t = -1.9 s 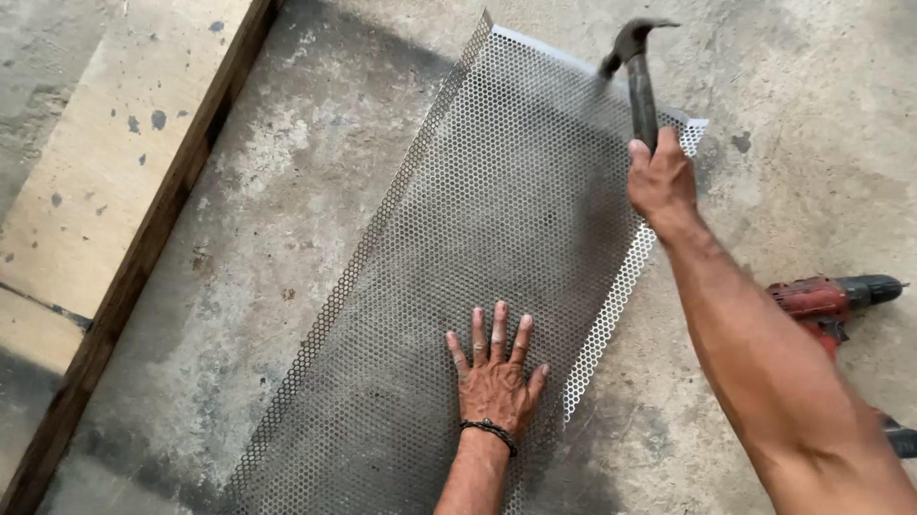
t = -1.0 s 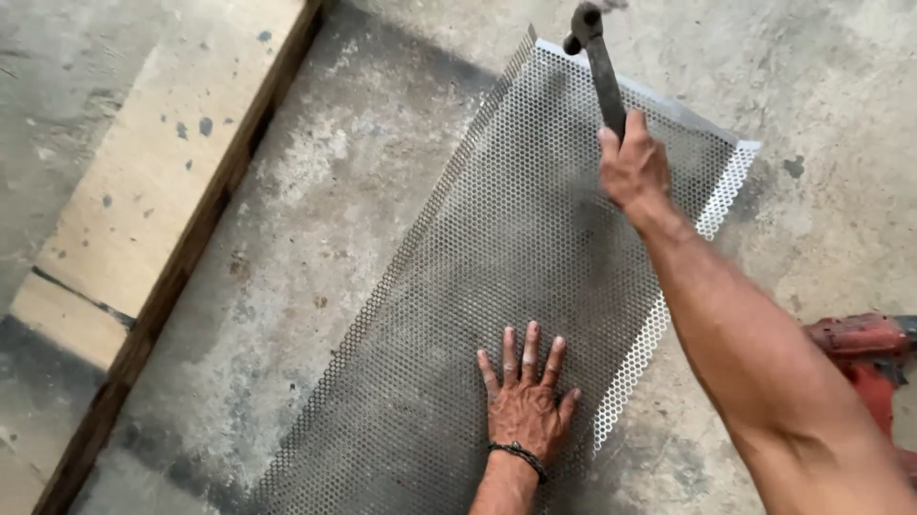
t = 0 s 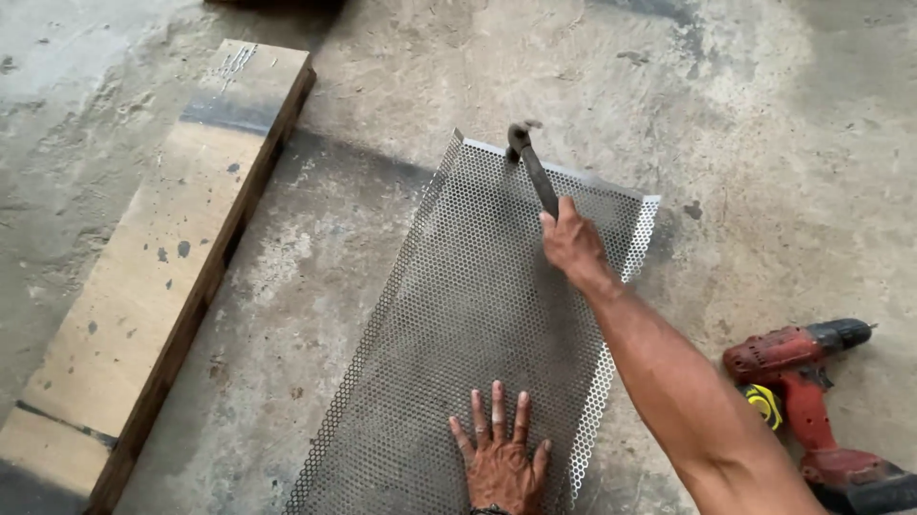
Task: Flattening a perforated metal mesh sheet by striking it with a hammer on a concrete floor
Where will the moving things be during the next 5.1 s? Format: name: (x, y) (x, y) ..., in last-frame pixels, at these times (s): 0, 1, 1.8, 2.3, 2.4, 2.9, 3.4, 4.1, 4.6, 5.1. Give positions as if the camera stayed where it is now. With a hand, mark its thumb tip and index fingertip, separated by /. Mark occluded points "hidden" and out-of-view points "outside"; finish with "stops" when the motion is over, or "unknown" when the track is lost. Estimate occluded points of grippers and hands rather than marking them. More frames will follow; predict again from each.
claw hammer with dark handle: (537, 175) (560, 207) (606, 252) (588, 248) (585, 244) (590, 235) (595, 227) (575, 223) (533, 189) (506, 179)
left hand: (548, 442)/(521, 396) (539, 452)/(510, 403) (578, 510)/(535, 431) (576, 285)/(568, 249) (564, 297)/(560, 257) (559, 304)/(556, 262) (559, 305)/(554, 262) (560, 302)/(557, 259) (555, 305)/(551, 270) (549, 302)/(549, 271)
right hand: (547, 211)/(556, 218) (564, 251)/(583, 235) (594, 297)/(615, 296) (582, 295)/(601, 297) (572, 295)/(588, 295) (573, 263)/(586, 282) (575, 256)/(584, 275) (563, 256)/(580, 271) (533, 219)/(545, 230) (503, 205)/(520, 219)

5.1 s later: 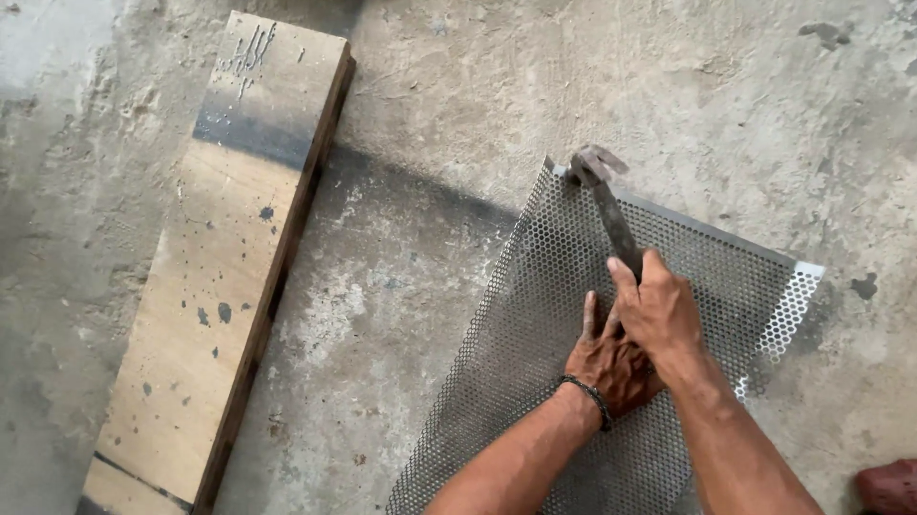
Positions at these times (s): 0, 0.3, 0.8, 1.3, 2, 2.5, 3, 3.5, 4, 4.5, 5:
claw hammer with dark handle: (613, 220) (605, 210) (646, 252) (739, 304) (773, 318) (755, 323) (844, 371) (831, 351) (819, 351) (822, 350) (807, 382)
left hand: (657, 374)/(658, 325) (657, 374)/(654, 317) (658, 380)/(662, 323) (678, 384)/(671, 324) (672, 381)/(665, 322) (669, 377)/(662, 320) (737, 336)/(758, 289) (738, 330)/(754, 282) (727, 335)/(744, 286) (717, 325)/(730, 287) (708, 316)/(720, 290)
right hand: (610, 266)/(628, 271) (602, 254)/(618, 259) (640, 294)/(656, 295) (705, 347)/(715, 353) (743, 359)/(741, 374) (729, 361)/(724, 380) (836, 402)/(861, 366) (831, 382)/(844, 340) (820, 384)/(832, 344) (823, 381)/(835, 339) (808, 413)/(816, 373)

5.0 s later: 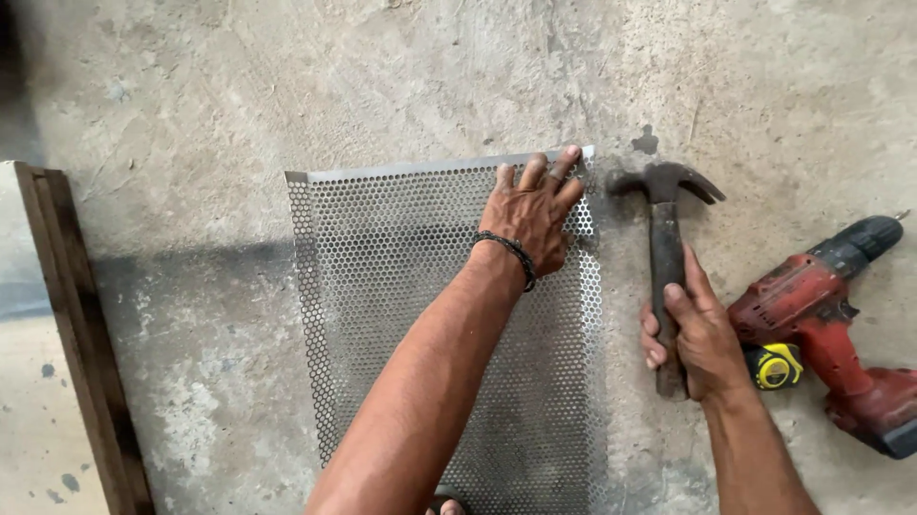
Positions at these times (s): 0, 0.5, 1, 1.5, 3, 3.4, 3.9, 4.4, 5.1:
claw hammer with dark handle: (665, 253) (660, 287) (655, 307) (668, 334) (666, 417) (661, 431) (646, 442) (638, 448) (638, 470)
left hand: (558, 224)/(561, 191) (566, 232)/(567, 190) (569, 260)/(573, 169) (569, 259)/(571, 171) (576, 345)/(565, 246) (572, 342)/(559, 243) (569, 342)/(559, 240) (564, 422)/(559, 317) (558, 419)/(554, 317)
right hand: (668, 289)/(676, 236) (664, 322)/(676, 273) (657, 347)/(664, 293) (674, 376)/(673, 317) (668, 462)/(677, 396) (665, 479)/(670, 415) (651, 488)/(659, 424) (647, 496)/(646, 433) outside/(647, 455)

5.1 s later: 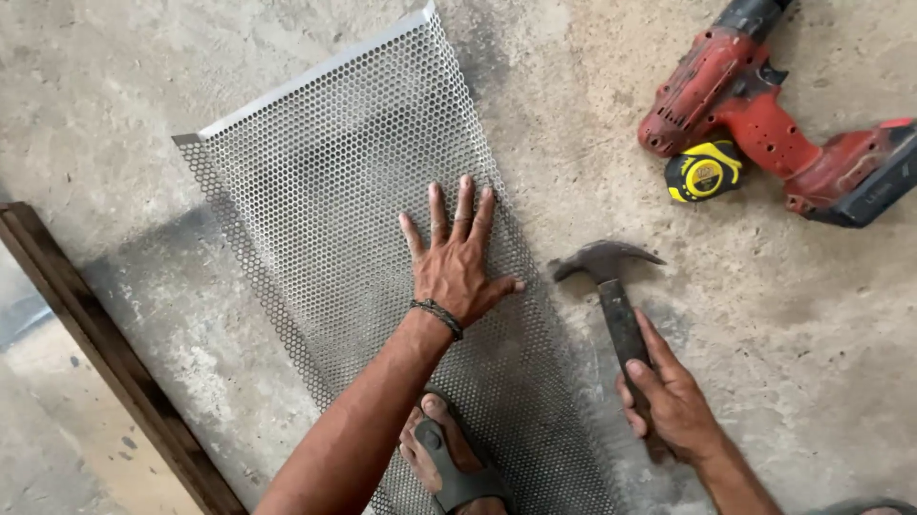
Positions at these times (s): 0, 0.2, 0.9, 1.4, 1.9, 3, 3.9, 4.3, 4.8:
claw hammer with dark handle: (622, 325) (621, 333) (637, 343) (622, 355) (630, 369) (642, 392) (679, 361) (658, 361) (658, 358)
left hand: (525, 290)/(486, 191) (526, 291)/(485, 190) (531, 289)/(487, 190) (532, 308)/(507, 237) (539, 335)/(505, 251) (551, 337)/(502, 252) (569, 344)/(536, 269) (569, 350)/(543, 277) (566, 359)/(539, 285)
right hand: (629, 367)/(635, 310) (631, 376)/(634, 319) (646, 389)/(650, 331) (634, 394)/(632, 341) (636, 409)/(637, 352) (652, 436)/(654, 380) (705, 395)/(692, 337) (673, 409)/(671, 343) (669, 397)/(676, 341)

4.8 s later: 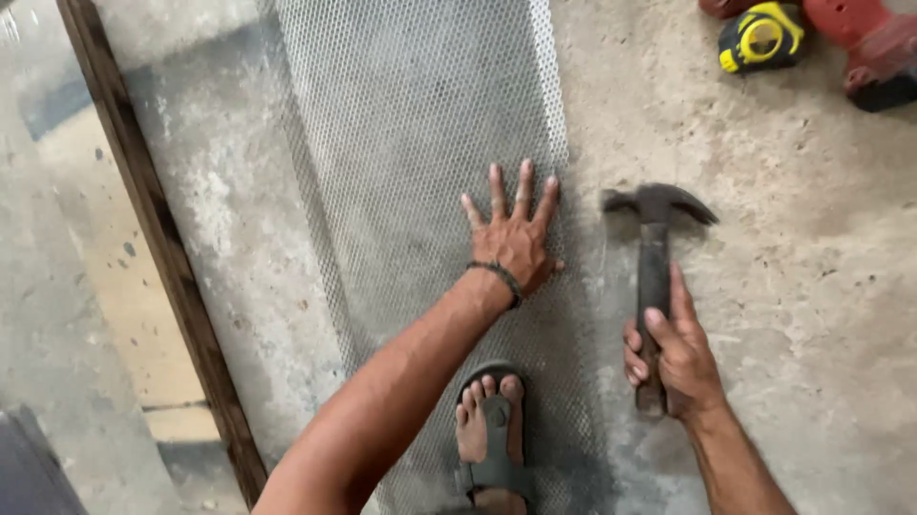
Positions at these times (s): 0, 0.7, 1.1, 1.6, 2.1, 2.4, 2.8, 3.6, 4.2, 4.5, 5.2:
claw hammer with dark handle: (653, 273) (636, 285) (653, 328) (673, 356) (642, 377) (678, 375) (645, 406) (646, 425) (635, 435) (630, 447) (635, 470)
left hand: (559, 266)/(550, 182) (565, 269)/(555, 186) (564, 280)/(556, 183) (553, 301)/(552, 198) (555, 308)/(549, 208) (560, 330)/(552, 230) (557, 334)/(552, 234) (563, 352)/(555, 258) (562, 367)/(551, 268) (564, 376)/(549, 276) (565, 384)/(544, 281)
right hand: (654, 310)/(677, 261) (638, 323)/(655, 270) (651, 367)/(670, 309) (676, 402)/(691, 339) (645, 420)/(662, 360) (675, 422)/(689, 364) (643, 451)/(663, 390) (650, 474)/(657, 416) (640, 482)/(647, 426) (630, 489)/(642, 432) outside/(645, 463)

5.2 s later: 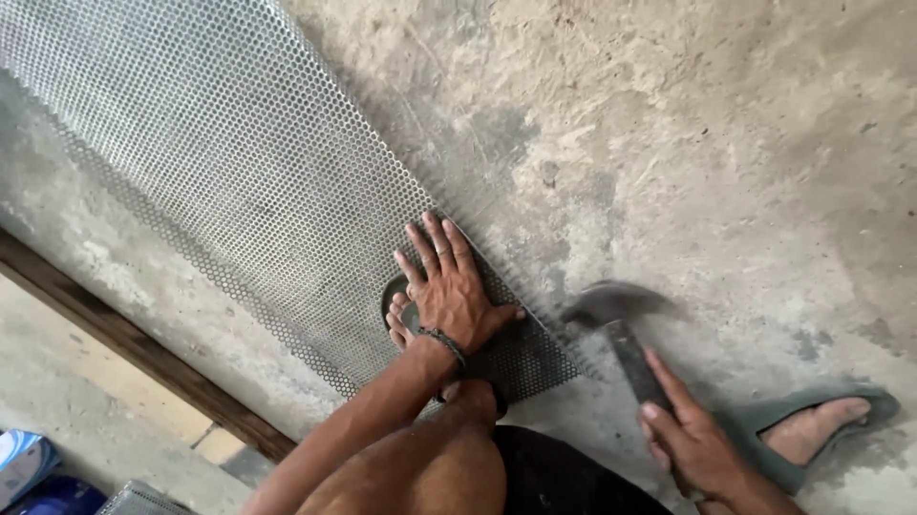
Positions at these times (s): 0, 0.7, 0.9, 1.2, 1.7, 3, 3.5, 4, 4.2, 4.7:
claw hammer with dark handle: (638, 368) (657, 395) (664, 387) (628, 376) (620, 337) (492, 130) (467, 106) (429, 57) (404, 36) (393, 23)
left hand: (521, 313)/(443, 225) (525, 311)/(444, 225) (523, 308)/(443, 224) (525, 311)/(449, 223) (528, 314)/(455, 228) (381, 132)/(331, 73) (381, 135)/(335, 72) (373, 135)/(328, 71) (370, 136)/(327, 71) (315, 55)/outside
right hand: (650, 412)/(648, 356) (678, 446)/(665, 396) (681, 427)/(678, 383) (645, 415)/(637, 368) (627, 388)/(638, 327) (499, 177)/(511, 106) (478, 143)/(488, 75) (439, 94)/(447, 22) (415, 77)/(423, 7) (407, 62)/outside

